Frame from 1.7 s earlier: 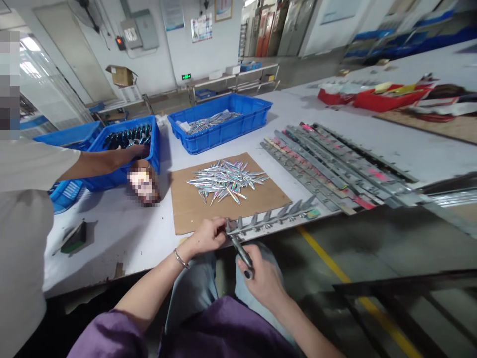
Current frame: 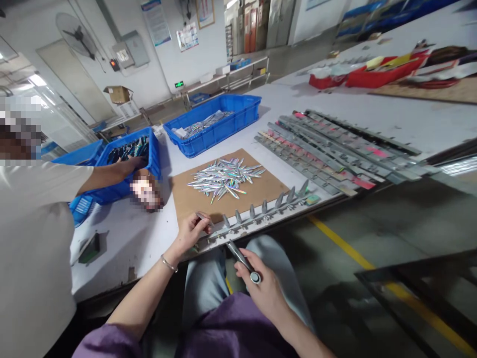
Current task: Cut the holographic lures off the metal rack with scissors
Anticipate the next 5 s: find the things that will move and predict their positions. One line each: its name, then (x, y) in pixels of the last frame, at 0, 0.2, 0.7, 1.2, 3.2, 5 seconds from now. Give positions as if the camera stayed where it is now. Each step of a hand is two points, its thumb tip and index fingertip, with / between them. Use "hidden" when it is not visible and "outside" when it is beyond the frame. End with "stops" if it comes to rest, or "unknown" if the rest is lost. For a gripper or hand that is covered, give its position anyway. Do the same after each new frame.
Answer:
metal socket wrench tool: (243, 262) (236, 260) (232, 256) (229, 249) (237, 261) (227, 266)
silver holographic lure: (203, 218) (207, 224) (215, 224) (213, 224) (216, 228) (216, 228)
left hand: (207, 219)/(208, 222) (212, 226)/(213, 230) (220, 228)/(219, 234) (217, 228)/(217, 233) (198, 198)/(199, 200) (204, 233)/(205, 235)
right hand: (239, 264)/(238, 253) (234, 264)/(232, 253) (228, 256)/(227, 250) (230, 260)/(231, 251) (235, 261)/(235, 255) (232, 262)/(226, 267)

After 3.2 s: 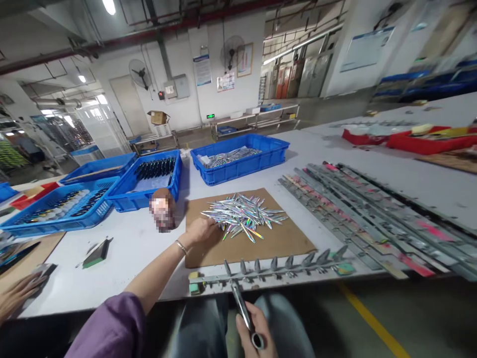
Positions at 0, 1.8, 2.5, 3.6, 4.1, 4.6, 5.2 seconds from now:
metal socket wrench tool: (244, 313) (233, 317) (228, 306) (222, 300) (223, 300) (224, 301) (234, 317)
silver holographic lure: hidden (210, 265) (220, 268) (216, 268) stops
left hand: (213, 226)/(213, 228) (214, 269)/(215, 270) (226, 272)/(222, 274) (224, 232)/(225, 232) (221, 236)/(221, 229) unknown
right hand: (243, 313)/(243, 305) (240, 314)/(231, 316) (236, 300)/(220, 302) (234, 306)/(222, 303) unknown

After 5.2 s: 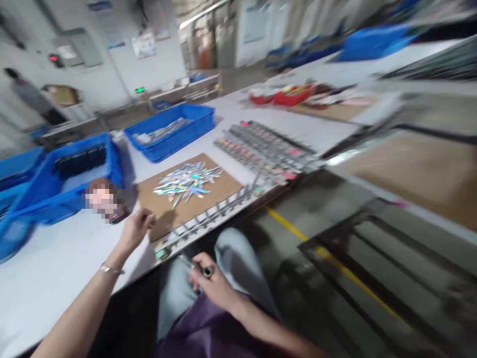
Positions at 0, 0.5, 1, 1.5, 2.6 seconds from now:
metal socket wrench tool: (198, 266) (187, 273) (183, 269) (183, 270) (180, 266)
silver holographic lure: (149, 216) (158, 241) (166, 243) stops
left hand: (155, 217)/(151, 222) (163, 245)/(164, 248) (169, 248)/(168, 252) stops
right hand: (188, 271)/(191, 267) (186, 276)/(185, 267) (181, 276)/(182, 266) (188, 264)/(181, 274) (182, 275)/(182, 265)

